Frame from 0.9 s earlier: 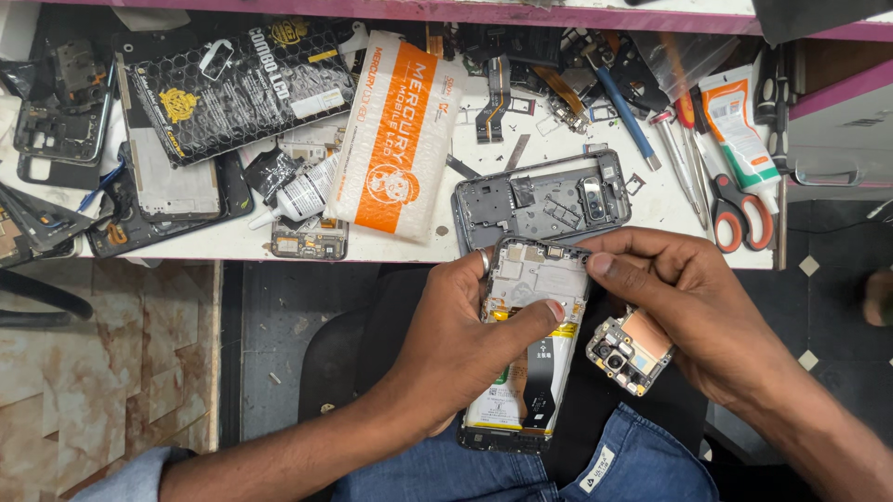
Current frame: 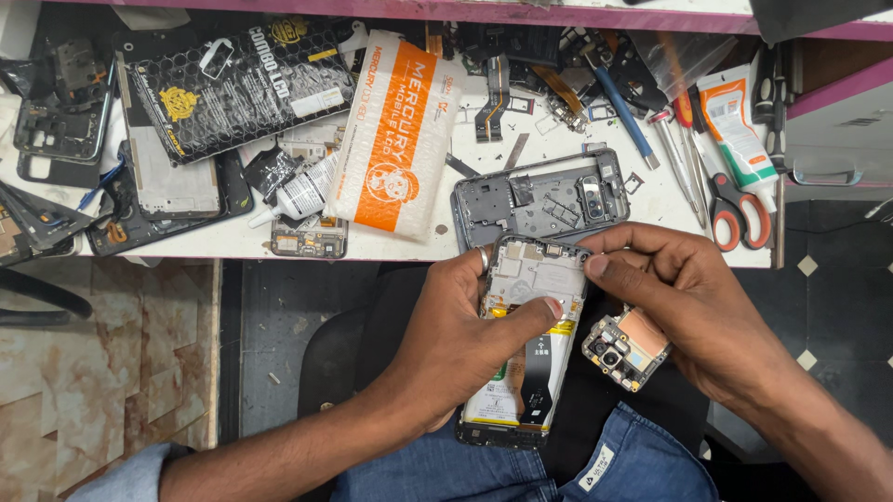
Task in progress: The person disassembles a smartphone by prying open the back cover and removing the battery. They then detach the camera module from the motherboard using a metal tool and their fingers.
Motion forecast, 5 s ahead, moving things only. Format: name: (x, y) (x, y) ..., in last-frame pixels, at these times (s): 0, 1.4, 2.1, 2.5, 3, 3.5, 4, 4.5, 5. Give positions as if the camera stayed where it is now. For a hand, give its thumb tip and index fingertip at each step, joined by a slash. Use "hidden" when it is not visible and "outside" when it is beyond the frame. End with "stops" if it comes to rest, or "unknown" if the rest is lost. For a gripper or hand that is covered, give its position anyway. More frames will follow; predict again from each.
open smartphone body with battery: (522, 343) (513, 342) (503, 356) (503, 361) (513, 363) (516, 348) (519, 343) stops
motherboard with camera and copper shield: (628, 349) (594, 345) (605, 374) (597, 365) (644, 280) (587, 278) (550, 261) (540, 282) (539, 283)
left hand: (557, 305)/(558, 292) (546, 304)/(547, 289) (541, 319)/(545, 302) (541, 330)/(543, 305) (553, 327)/(560, 288) (546, 309)/(549, 279) (559, 322)/(550, 280) (558, 337)/(557, 291) (556, 334)/(558, 287)
right hand: (596, 267)/(576, 260) (574, 297)/(573, 257) (570, 316)/(569, 297) (568, 310)/(568, 297) (658, 193)/(639, 198) (604, 236)/(584, 244) (599, 268)/(589, 240) (588, 285)/(578, 252) (581, 284)/(574, 246)

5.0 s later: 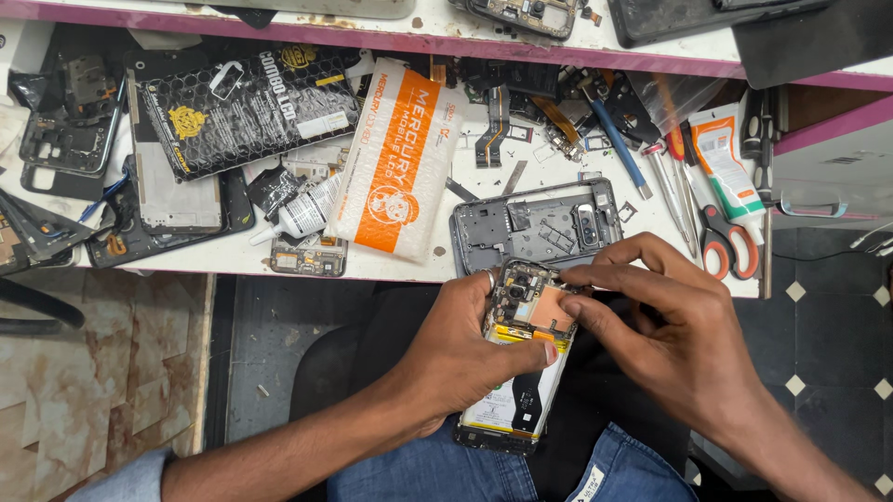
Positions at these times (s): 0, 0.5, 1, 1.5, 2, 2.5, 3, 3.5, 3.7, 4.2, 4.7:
open smartphone body with battery: (518, 360) (527, 352) (531, 347) (529, 349) (522, 354) (522, 350) (521, 354) (522, 359) (525, 358) (538, 349) (538, 349)
motherboard with camera and copper shield: (536, 304) (545, 291) (552, 288) (547, 293) (537, 302) (536, 300) (540, 303) (541, 307) (542, 304) (550, 293) (549, 290)
left hand: (552, 354)/(554, 309) (547, 303)/(561, 300) (532, 290)/(560, 296) (511, 262)/(563, 290) (501, 270)/(530, 275) (502, 269)/(529, 289) (517, 279)/(542, 290) (518, 273)/(551, 288) (516, 265)/(552, 284) (507, 261)/(551, 266) (501, 247)/(552, 264)
right hand: (576, 307)/(569, 270) (576, 300)/(579, 265) (575, 300)/(582, 258) (571, 313)/(573, 271) (555, 327)/(563, 280) (560, 317)/(571, 268) (556, 322)/(578, 289) (570, 315)/(572, 290) (568, 309)/(572, 277) (558, 320)/(617, 251) (597, 299)/(575, 273)

